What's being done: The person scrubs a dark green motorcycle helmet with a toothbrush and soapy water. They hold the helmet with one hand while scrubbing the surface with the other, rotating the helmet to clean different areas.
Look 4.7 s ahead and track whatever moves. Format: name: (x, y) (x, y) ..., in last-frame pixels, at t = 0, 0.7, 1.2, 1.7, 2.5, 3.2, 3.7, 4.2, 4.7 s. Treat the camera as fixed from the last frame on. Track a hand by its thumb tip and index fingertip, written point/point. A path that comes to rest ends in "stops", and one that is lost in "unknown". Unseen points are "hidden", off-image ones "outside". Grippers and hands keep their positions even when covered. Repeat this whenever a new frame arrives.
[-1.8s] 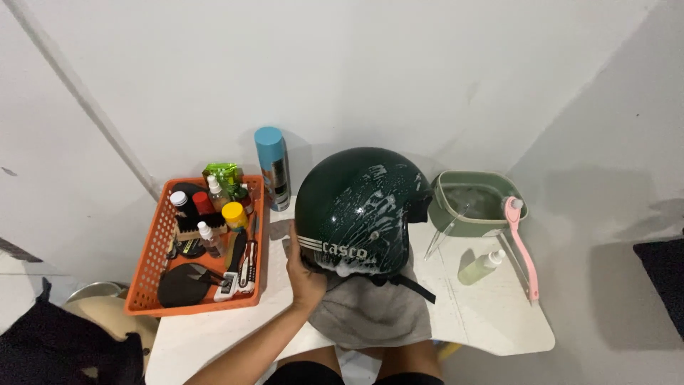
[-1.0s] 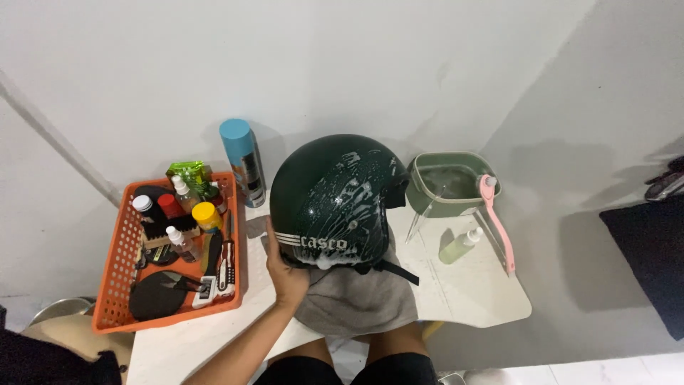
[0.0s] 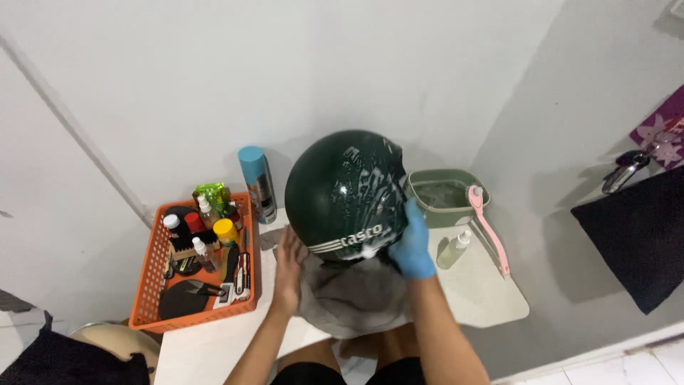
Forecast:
dark green motorcycle helmet: (345, 196) (342, 231) (341, 235) (339, 232) (338, 230) stops
small pale green spray bottle: (453, 250) (453, 250) (461, 243) (401, 210) (371, 215) (417, 225) (477, 231) (455, 227) (455, 227)
left hand: (297, 258)/(287, 223) (281, 221)/(305, 215) (282, 225)/(307, 224) (275, 227)/(302, 225) (275, 224)/(302, 220) stops
right hand: (412, 196)/(398, 189) (408, 190)/(398, 192) (441, 234)/(478, 222) (392, 214)/(390, 183) (370, 217)/(356, 193) (414, 234)/(422, 209) (473, 229)/(480, 227) (418, 232)/(432, 223) (424, 245)/(418, 240)

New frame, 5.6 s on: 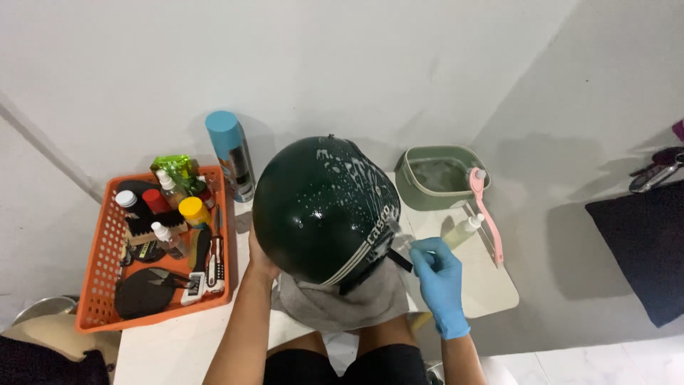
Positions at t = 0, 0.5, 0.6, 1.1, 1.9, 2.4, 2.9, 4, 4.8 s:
clear toothbrush: (407, 242) (400, 259) (397, 262) (412, 240) (401, 218) (372, 194) (336, 190) (356, 221) (388, 249)
right hand: (411, 259)/(410, 262) (404, 273)/(403, 277) (403, 271)/(402, 270) (411, 251)/(409, 252) (404, 230)/(401, 229) (376, 210)/(375, 204) (353, 201)/(347, 197) (369, 244)/(363, 236) (394, 262)/(387, 263)

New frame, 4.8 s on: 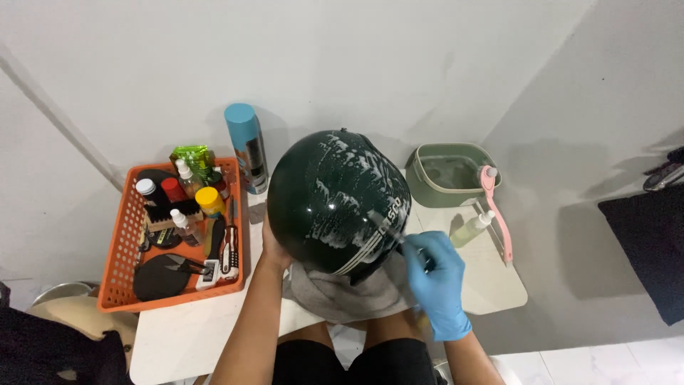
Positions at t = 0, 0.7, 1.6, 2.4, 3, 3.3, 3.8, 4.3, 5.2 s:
dark green motorcycle helmet: (338, 203) (337, 205) (339, 207) (339, 206) (340, 205) (340, 204) (339, 208) (343, 208) (359, 220)
clear toothbrush: (400, 240) (408, 258) (385, 265) (383, 224) (364, 257) (381, 225) (345, 222) (416, 214) (422, 248)
left hand: (271, 201)/(301, 199) (274, 201)/(303, 199) (272, 200)/(301, 196) (268, 202)/(298, 202) (271, 202)/(299, 202) (270, 202)/(299, 202) (271, 201)/(301, 200) (271, 201)/(302, 198) (308, 193)/(302, 175)
right hand: (405, 252)/(399, 253) (404, 271)/(403, 273) (400, 273)/(394, 269) (394, 229)/(391, 225) (378, 247)/(373, 242) (392, 231)/(391, 224) (370, 212)/(366, 206) (418, 228)/(420, 222) (416, 261)/(410, 265)

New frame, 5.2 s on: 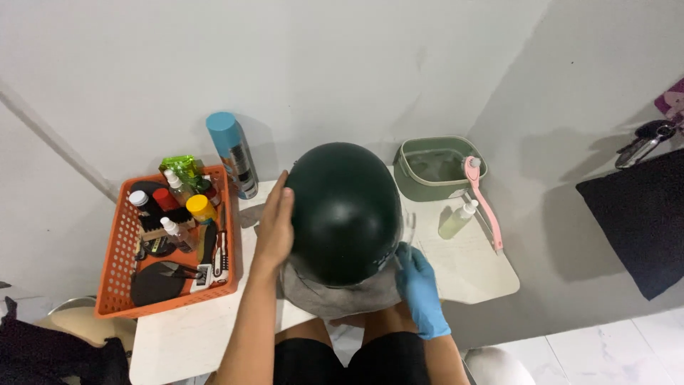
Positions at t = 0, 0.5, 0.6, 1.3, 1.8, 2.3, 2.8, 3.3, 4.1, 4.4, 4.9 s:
dark green motorcycle helmet: (343, 214) (341, 226) (342, 228) (337, 214) (336, 211) (336, 212) (335, 210) (336, 215) stops
clear toothbrush: (409, 238) (411, 244) (408, 247) (393, 225) (406, 209) (397, 230) (383, 230) (395, 210) (403, 203) stops
left hand: (287, 189)/(285, 172) (274, 224)/(282, 196) (274, 226)/(283, 198) (267, 224)/(274, 196) (268, 223)/(276, 197) (268, 225)/(280, 202) stops
right hand: (404, 251)/(398, 257) (415, 266)/(410, 260) (413, 265)/(410, 259) (403, 242)/(401, 229) (415, 230)/(412, 220) (410, 245)/(404, 234) (406, 241)/(397, 238) (409, 225)/(400, 220) (415, 225)/(406, 217) (411, 219)/(403, 212) (415, 224)/(406, 213)

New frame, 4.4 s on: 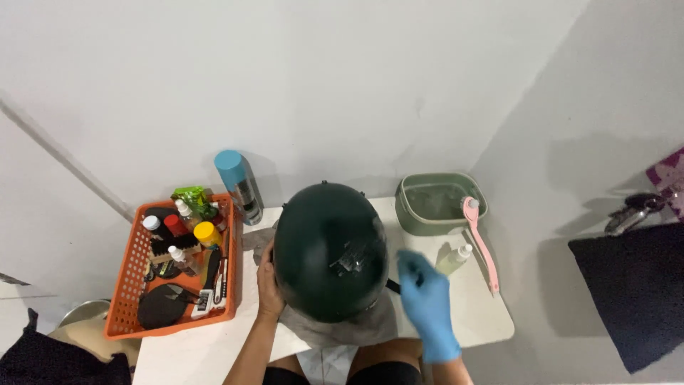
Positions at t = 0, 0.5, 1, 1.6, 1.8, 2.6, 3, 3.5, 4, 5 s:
small pale green spray bottle: (453, 260) (453, 260) (453, 260) (453, 260) (453, 260) (453, 260) (459, 259) (402, 246) (370, 217) (444, 243)
clear toothbrush: (390, 246) (390, 248) (374, 269) (382, 246) (357, 269) (401, 297) stops
right hand: (399, 267)/(393, 258) (403, 272)/(395, 259) (391, 285)/(389, 276) (391, 269)/(385, 259) (383, 272)/(377, 264) (418, 278)/(439, 261) (449, 258)/(479, 241) (386, 247)/(388, 218) (353, 228)/(352, 194) (436, 240)/(442, 231)

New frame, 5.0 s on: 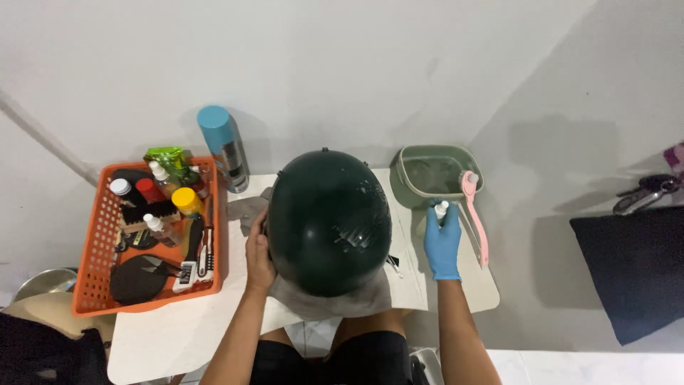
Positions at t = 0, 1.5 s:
clear toothbrush: (394, 266) (403, 219)
left hand: (258, 233)/(269, 207) outside
right hand: (432, 211)/(438, 202) (421, 236)/(411, 228)

